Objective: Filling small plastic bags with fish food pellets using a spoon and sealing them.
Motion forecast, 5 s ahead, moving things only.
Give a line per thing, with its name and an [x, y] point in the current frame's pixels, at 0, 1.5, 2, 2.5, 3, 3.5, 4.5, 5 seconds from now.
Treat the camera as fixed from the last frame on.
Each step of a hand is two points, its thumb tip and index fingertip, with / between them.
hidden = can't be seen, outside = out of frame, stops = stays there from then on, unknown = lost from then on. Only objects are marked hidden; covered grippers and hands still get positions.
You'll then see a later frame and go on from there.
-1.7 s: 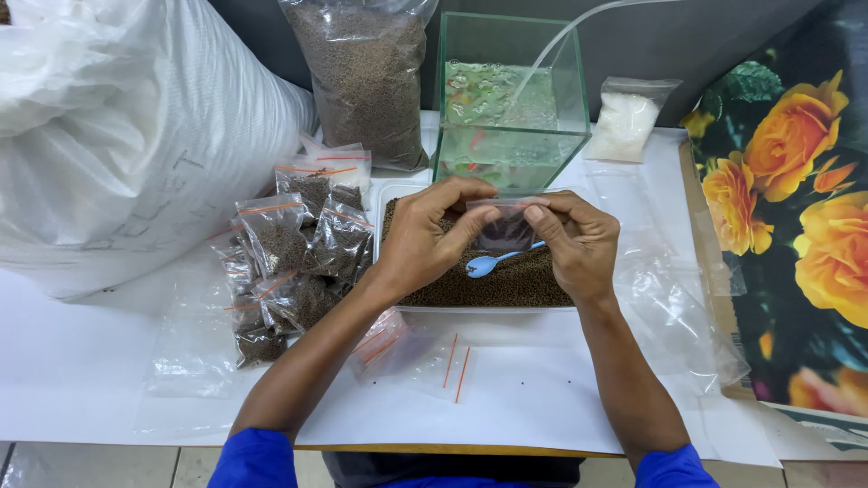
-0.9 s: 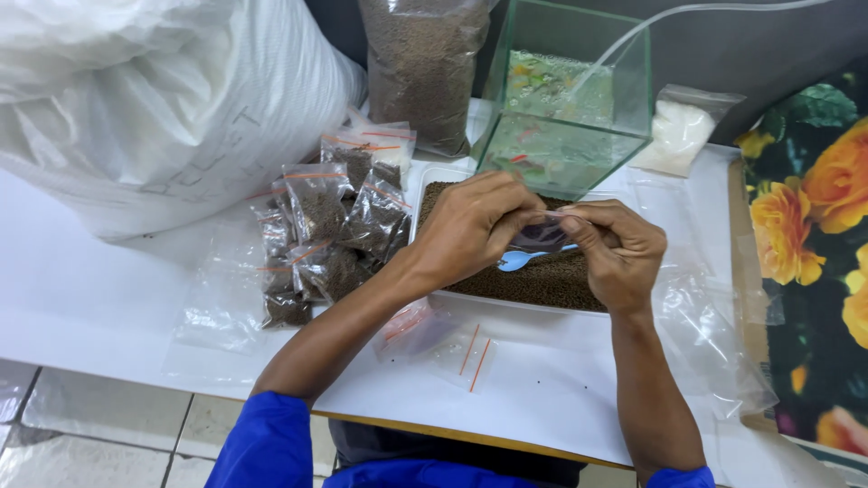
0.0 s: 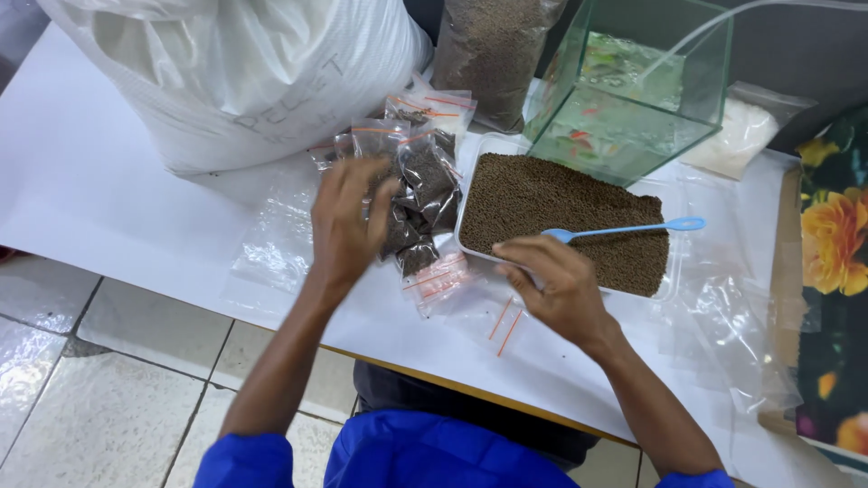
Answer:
small clear zip bag with red strip: [481, 310] [490, 316] [490, 294] [604, 209] [624, 142] [629, 160] [650, 156] [643, 153]
left hand: [392, 180]/[388, 160] [476, 323]/[477, 317] [465, 292]/[472, 297] [570, 204]/[571, 207] [633, 161]/[645, 147] [622, 159]/[641, 147] [632, 171]/[635, 162] [625, 159]/[636, 155]
right hand: [496, 266]/[492, 251] [569, 396]/[535, 434] [542, 302]/[536, 298] [615, 212]/[603, 198] [621, 181]/[636, 164] [627, 184]/[626, 168] [612, 187]/[623, 180] [617, 188]/[620, 175]

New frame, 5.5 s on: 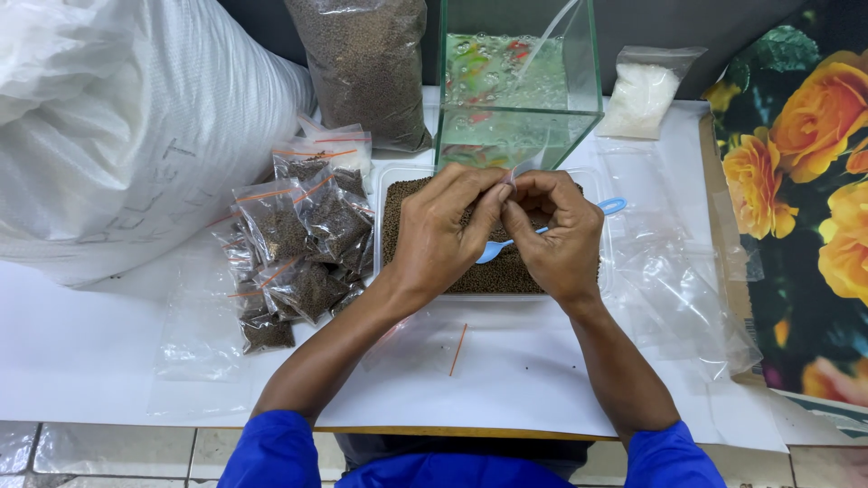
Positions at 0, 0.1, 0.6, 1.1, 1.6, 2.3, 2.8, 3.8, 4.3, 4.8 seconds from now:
small clear zip bag with red strip: [525, 168] [517, 176] [514, 177] [512, 177] [504, 179] [499, 207] [496, 200] [500, 191] [487, 174] [487, 173]
light blue plastic spoon: [541, 230] [541, 230] [541, 230] [541, 230] [541, 230] [541, 230] [541, 230] [541, 230] [537, 234] [565, 217]
left hand: [505, 184]/[513, 170] [502, 187]/[512, 172] [501, 185]/[515, 161] [505, 195]/[504, 201] [495, 202]/[496, 209] [508, 238]/[510, 138] [522, 209]/[504, 145] [504, 196]/[509, 149] [510, 192]/[491, 140] [508, 191]/[491, 139]
right hand: [506, 195]/[514, 187] [509, 192]/[515, 189] [519, 188]/[515, 189] [523, 189]/[508, 202] [517, 189]/[523, 202] [509, 202]/[536, 187] [514, 201]/[511, 190] [503, 203]/[496, 197] [539, 238]/[535, 228] [571, 220]/[558, 220]

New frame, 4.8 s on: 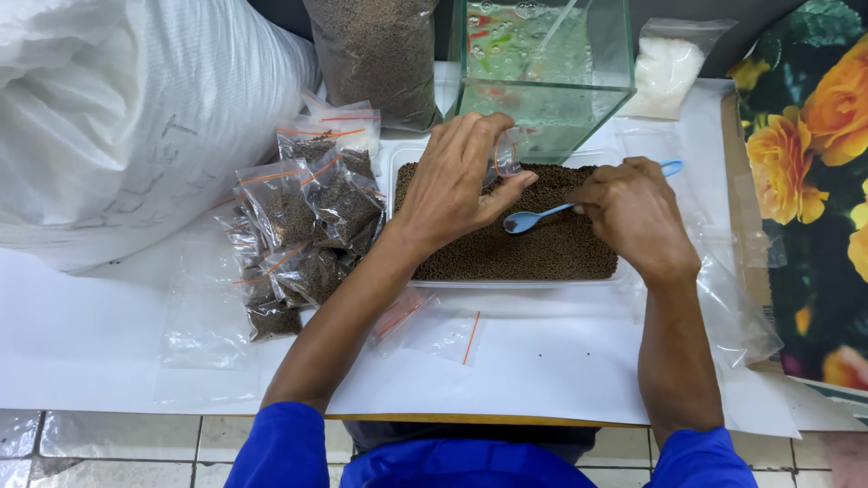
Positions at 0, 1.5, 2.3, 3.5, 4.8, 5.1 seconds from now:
small clear zip bag with red strip: [506, 156] [499, 181] stops
light blue plastic spoon: [583, 202] [640, 181] [608, 193] [629, 174] [582, 174] [626, 176]
left hand: [528, 175]/[511, 119] [511, 206]/[510, 161] [510, 212]/[501, 174] [499, 204]/[500, 162] stops
right hand: [588, 206]/[575, 206] [625, 186]/[621, 183] [602, 198]/[588, 188] [612, 179]/[608, 177] [571, 176]/[566, 172] [606, 178]/[602, 180]

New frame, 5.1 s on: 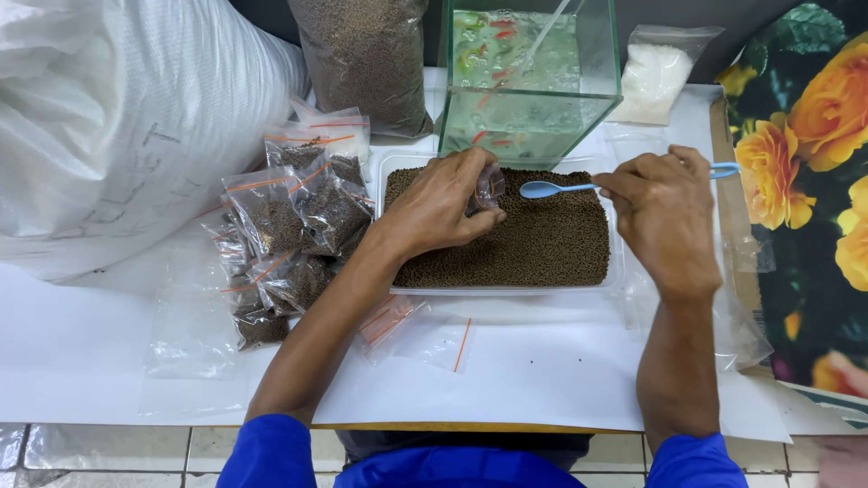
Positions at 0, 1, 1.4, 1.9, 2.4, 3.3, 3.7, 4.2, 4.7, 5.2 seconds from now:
light blue plastic spoon: [620, 182] [589, 183] [598, 179] [543, 230] [607, 189] [538, 234] [583, 205] [569, 186] [572, 205] [592, 209]
right hand: [599, 184]/[596, 185] [585, 187]/[574, 173] [585, 183]/[580, 179] [538, 238]/[521, 241] [603, 191]/[591, 181] [533, 241]/[516, 243] [580, 211]/[565, 205] [552, 187]/[548, 184] [559, 213]/[549, 217] [586, 213]/[569, 204]

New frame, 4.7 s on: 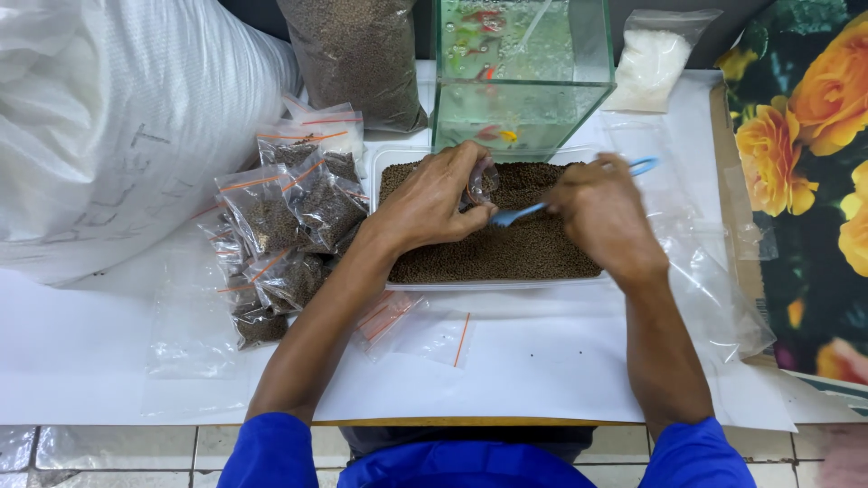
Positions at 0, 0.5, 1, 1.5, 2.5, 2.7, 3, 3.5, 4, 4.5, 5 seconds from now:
light blue plastic spoon: [570, 195] [589, 198] [557, 182] [573, 210] [574, 173] [625, 168] [552, 222] [606, 181] [577, 169] [543, 225] [603, 179]
right hand: [556, 204]/[546, 208] [583, 203]/[565, 194] [540, 186]/[535, 182] [564, 222]/[550, 221] [560, 174]/[555, 172] [604, 170]/[604, 169] [543, 233]/[526, 233] [595, 183]/[585, 174] [560, 171]/[559, 166] [527, 234]/[515, 236] [593, 181]/[582, 172]

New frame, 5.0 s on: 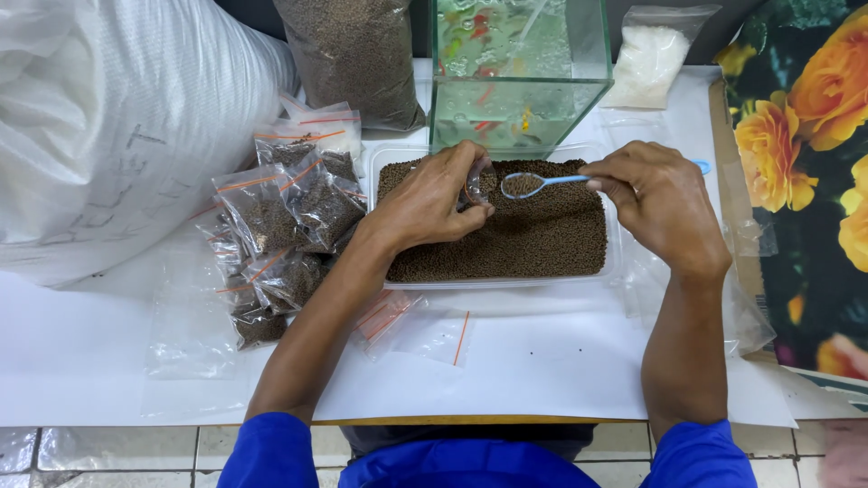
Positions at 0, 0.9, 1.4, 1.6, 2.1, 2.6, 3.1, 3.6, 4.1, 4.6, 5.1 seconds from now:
small clear zip bag with red strip: [479, 183] [480, 182] [480, 182] [477, 184] [481, 180] [474, 182] [488, 192] [518, 190] [520, 194] [518, 166] [524, 178]
light blue plastic spoon: [602, 176] [547, 219] [597, 186] [581, 170] [602, 196] [543, 221] stops
left hand: [485, 211]/[480, 170] [486, 206]/[486, 162] [484, 209]/[481, 166] [482, 206]/[486, 162] [484, 206]/[487, 160] [491, 205]/[490, 161] [500, 232]/[493, 165] [501, 184]/[501, 180] [528, 227]/[533, 172] [515, 199]/[516, 155] [511, 200]/[517, 170]
right hand: [592, 178]/[581, 169] [534, 226]/[522, 229] [587, 187]/[575, 180] [572, 172]/[566, 167] [583, 199]/[577, 193] [494, 222]/[494, 179] [486, 230]/[486, 201] [541, 183]/[544, 143] [559, 179]/[563, 168] [538, 183]/[535, 164] [552, 170]/[544, 162]

